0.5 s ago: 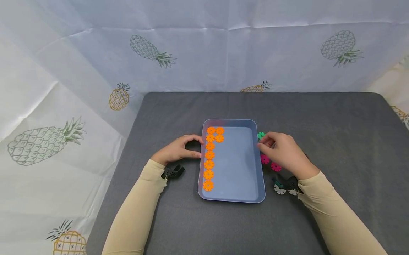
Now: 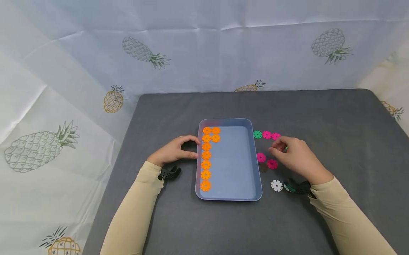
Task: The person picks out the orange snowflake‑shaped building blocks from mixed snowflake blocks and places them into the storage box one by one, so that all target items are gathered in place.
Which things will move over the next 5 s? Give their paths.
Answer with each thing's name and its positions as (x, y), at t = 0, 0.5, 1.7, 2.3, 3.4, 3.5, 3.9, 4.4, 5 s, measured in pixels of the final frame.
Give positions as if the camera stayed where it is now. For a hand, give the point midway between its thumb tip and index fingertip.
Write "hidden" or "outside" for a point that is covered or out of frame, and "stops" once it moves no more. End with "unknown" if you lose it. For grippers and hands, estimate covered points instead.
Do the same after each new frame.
orange snowflake block: hidden hidden (298, 163) (296, 164) (275, 151) (272, 149) (262, 141) (248, 136) (230, 139)
right hand: (272, 151) (290, 159) (298, 167) (295, 167) (280, 151) (278, 149) (269, 141) (255, 136) (234, 138)

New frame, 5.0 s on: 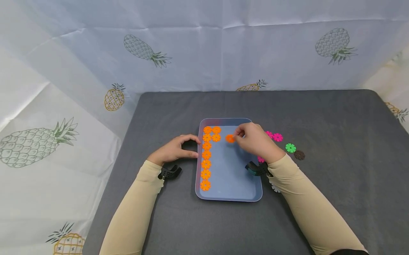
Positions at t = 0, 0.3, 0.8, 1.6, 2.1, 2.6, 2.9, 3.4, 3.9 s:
orange snowflake block: (231, 139) (224, 139) (219, 143) (218, 146) stops
right hand: (235, 138) (229, 139) (223, 142) (227, 147) (225, 148) (222, 149) (222, 149) stops

